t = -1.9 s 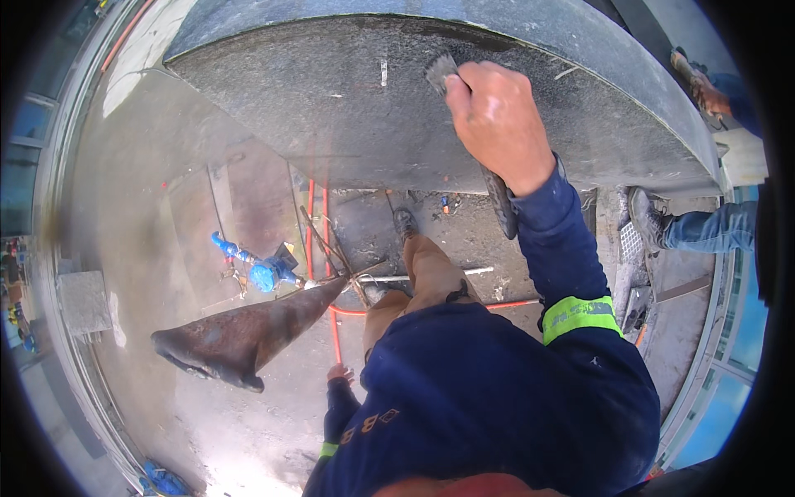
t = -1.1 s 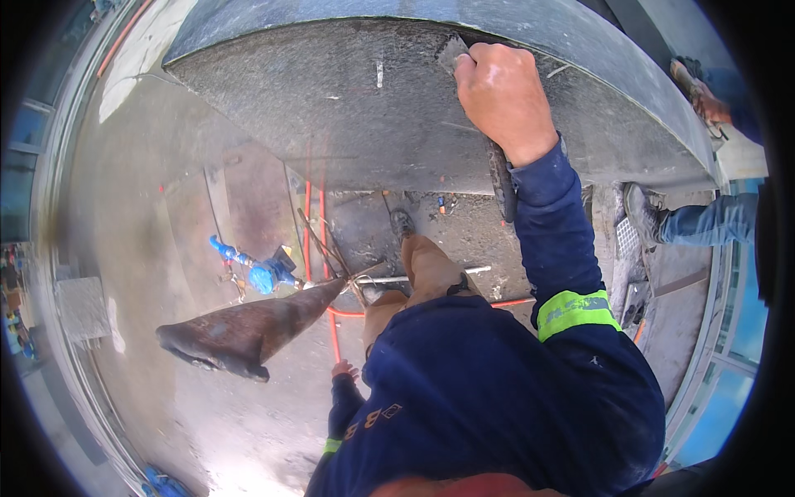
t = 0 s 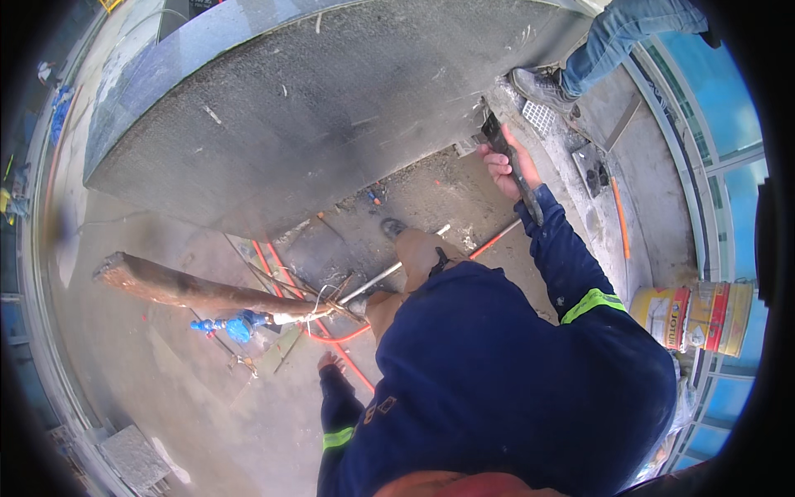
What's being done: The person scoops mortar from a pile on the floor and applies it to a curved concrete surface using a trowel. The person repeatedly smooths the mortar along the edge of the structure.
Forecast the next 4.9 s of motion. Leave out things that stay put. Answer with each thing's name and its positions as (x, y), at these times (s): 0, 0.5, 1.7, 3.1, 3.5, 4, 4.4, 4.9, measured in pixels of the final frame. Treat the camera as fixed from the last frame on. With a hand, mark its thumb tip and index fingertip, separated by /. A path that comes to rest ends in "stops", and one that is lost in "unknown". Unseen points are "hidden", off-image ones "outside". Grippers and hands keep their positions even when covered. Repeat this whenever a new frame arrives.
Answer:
mortar-stained putty knife (trowel): (507, 155) (548, 180) (584, 212) (587, 179) (476, 137) (299, 90) (282, 87) (283, 76)
left hand: (325, 351)/(330, 352) (375, 362)/(378, 365) (419, 347)/(409, 350) (413, 336)/(410, 336) (377, 344)/(373, 343) (355, 382)/(353, 381) (357, 388)/(357, 388) (358, 393)/(355, 388)
right hand: (506, 124)/(488, 140) (557, 160)/(534, 155) (584, 216)/(583, 210) (591, 163)/(574, 161) (479, 135)/(465, 113) (274, 92)/(301, 57) (257, 85)/(287, 53) (258, 75)/(286, 46)

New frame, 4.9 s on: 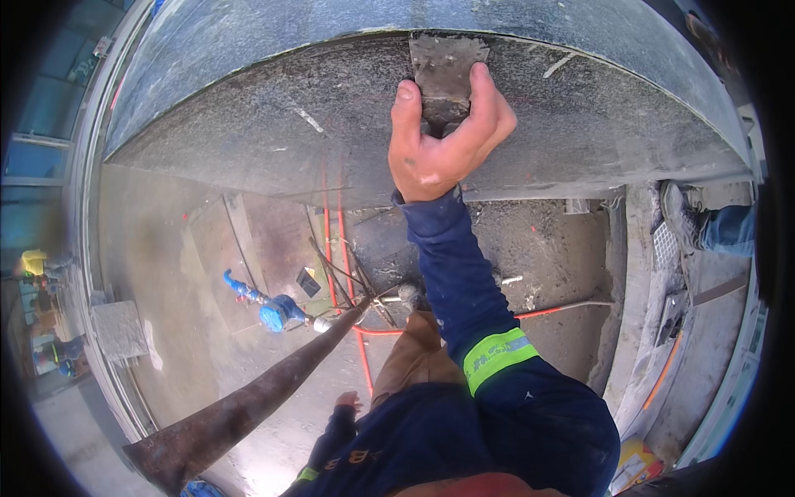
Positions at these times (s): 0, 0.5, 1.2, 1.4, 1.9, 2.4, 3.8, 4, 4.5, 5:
mortar-stained putty knife (trowel): (443, 114) (436, 137) (476, 116) (477, 118) (487, 154) (475, 116) (551, 205) (556, 212) (531, 207) (519, 212)
left hand: (360, 399)/(359, 392) (362, 395)/(361, 389) (366, 399)/(363, 390) (365, 396)/(362, 388) (378, 376)/(374, 373) (380, 375)/(379, 373) (367, 372)/(371, 374) (374, 374)/(371, 373) (379, 369)/(378, 371) (382, 369)/(381, 369)
right hand: (398, 87)/(469, 64) (413, 128)/(463, 87) (440, 89)/(503, 67) (442, 90)/(502, 61) (481, 164)/(486, 111) (481, 128)/(445, 67) (598, 194)/(545, 137) (609, 191)/(542, 159) (560, 151)/(503, 155) (536, 182)/(513, 146)

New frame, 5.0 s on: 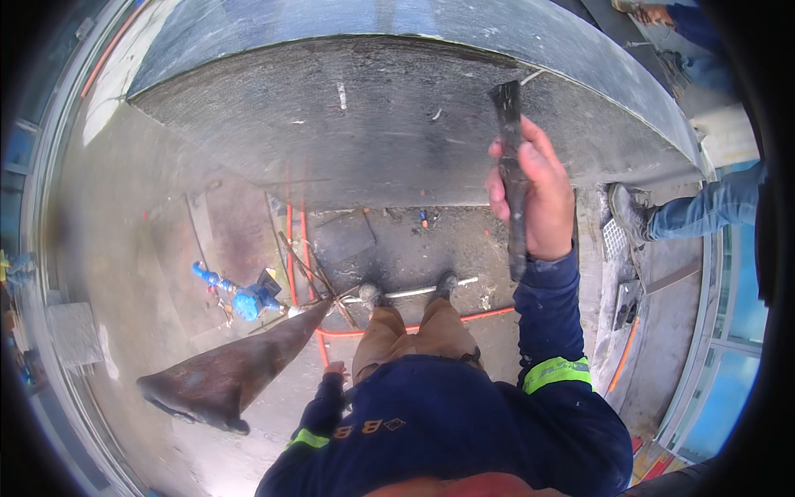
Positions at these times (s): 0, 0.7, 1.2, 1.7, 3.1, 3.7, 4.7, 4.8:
mortar-stained putty knife (trowel): (512, 168) (472, 184) (437, 188) (402, 179) (194, 127) (216, 147) (207, 97) (208, 96)
left hand: (345, 366)/(344, 367) (355, 363)/(352, 362) (361, 366)/(357, 363) (369, 368)/(366, 366) (396, 367)/(392, 369) (391, 369)/(394, 370) (405, 367)/(403, 366) (405, 367)/(403, 366)
right hand: (525, 145)/(507, 126) (497, 140)/(436, 134) (456, 138)/(399, 150) (417, 128)/(368, 165) (178, 100)/(195, 84) (198, 120)/(209, 113) (169, 80)/(177, 69) (170, 79)/(178, 69)

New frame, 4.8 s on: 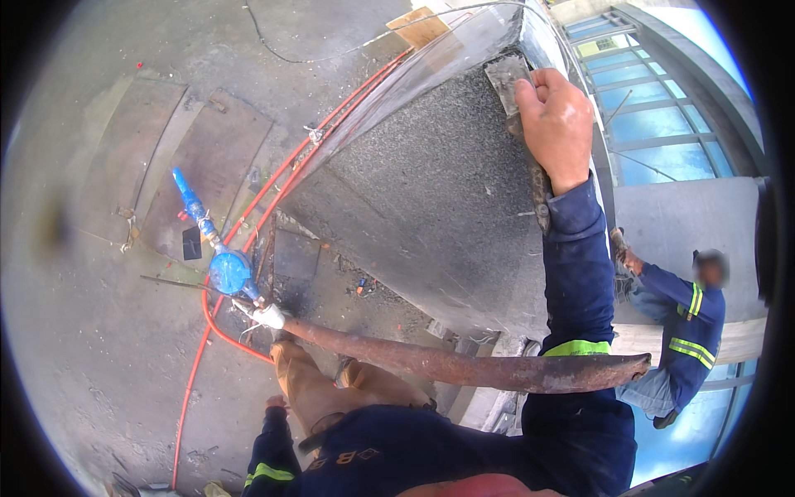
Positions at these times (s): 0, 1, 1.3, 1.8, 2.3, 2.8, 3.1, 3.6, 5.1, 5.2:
mortar-stained putty knife (trowel): (523, 132) (481, 110) (490, 118) (589, 79) (607, 68) (508, 126) (522, 128) (530, 126) (529, 131) (532, 135)
right hand: (523, 82)/(532, 88) (508, 85)/(511, 88) (501, 84)/(506, 81) (555, 56)/(558, 49) (588, 49)/(593, 43) (519, 88)/(524, 89) (526, 84)/(533, 84) (530, 80)/(539, 85) (530, 87)/(539, 89) (534, 87)/(542, 90)

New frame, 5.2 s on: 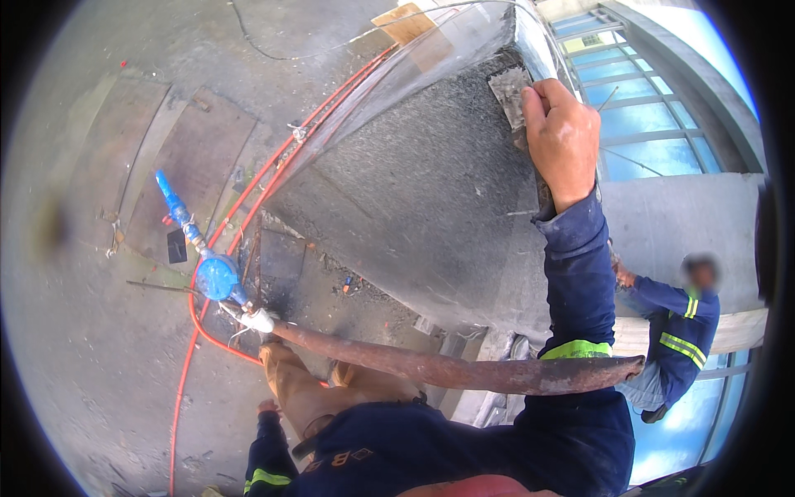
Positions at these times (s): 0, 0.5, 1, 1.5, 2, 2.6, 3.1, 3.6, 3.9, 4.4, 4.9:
mortar-stained putty knife (trowel): (524, 139) (545, 176) (514, 141) (514, 134) (523, 155) (537, 187) (544, 206) (510, 326) (495, 362) (528, 392) (473, 437)
left hand: (284, 408)/(277, 405) (281, 407)/(273, 404) (271, 405)/(269, 401) (274, 412)/(267, 405) (273, 413)/(267, 404) (266, 411)/(262, 404) (261, 401)/(260, 399) (261, 389)/(257, 389) (243, 374)/(239, 365) (252, 343)/(246, 333) (335, 283)/(322, 276)
right hand: (528, 91)/(536, 94) (553, 132)/(556, 140) (525, 95)/(532, 101) (523, 87)/(532, 96) (534, 109)/(540, 118) (551, 146)/(554, 153) (555, 168)/(559, 171) (520, 308)/(520, 309) (506, 334)/(493, 331) (542, 385)/(535, 367) (472, 433)/(476, 432)

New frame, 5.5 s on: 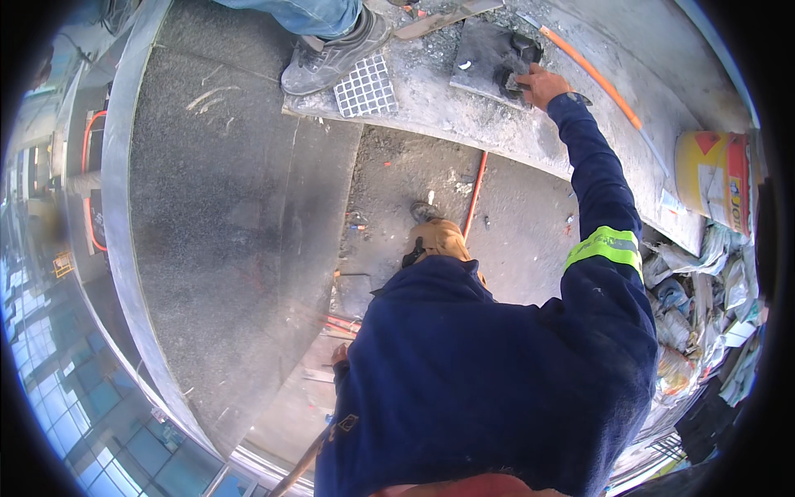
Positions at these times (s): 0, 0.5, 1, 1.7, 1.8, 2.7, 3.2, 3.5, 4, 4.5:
mortar-stained putty knife (trowel): (532, 84) (507, 118) (297, 316) (214, 380) (212, 374) (207, 377) (209, 378) (206, 367) (228, 366) (209, 396)
left hand: (346, 342)/(343, 336) (358, 342)/(360, 340) (396, 354)/(394, 352) (456, 381)/(458, 380) (452, 384)/(453, 383) (448, 387)/(445, 384) (446, 386)/(442, 383) (447, 388)/(446, 386) (440, 376)/(440, 373) (426, 338)/(423, 337)
right hand: (530, 95)/(518, 80) (500, 119)/(495, 115) (279, 309)/(276, 307) (205, 379)/(196, 376) (204, 375)/(194, 370) (201, 378)/(190, 373) (204, 377)/(191, 375) (199, 368)/(189, 364) (224, 365)/(211, 362) (213, 393)/(200, 399)

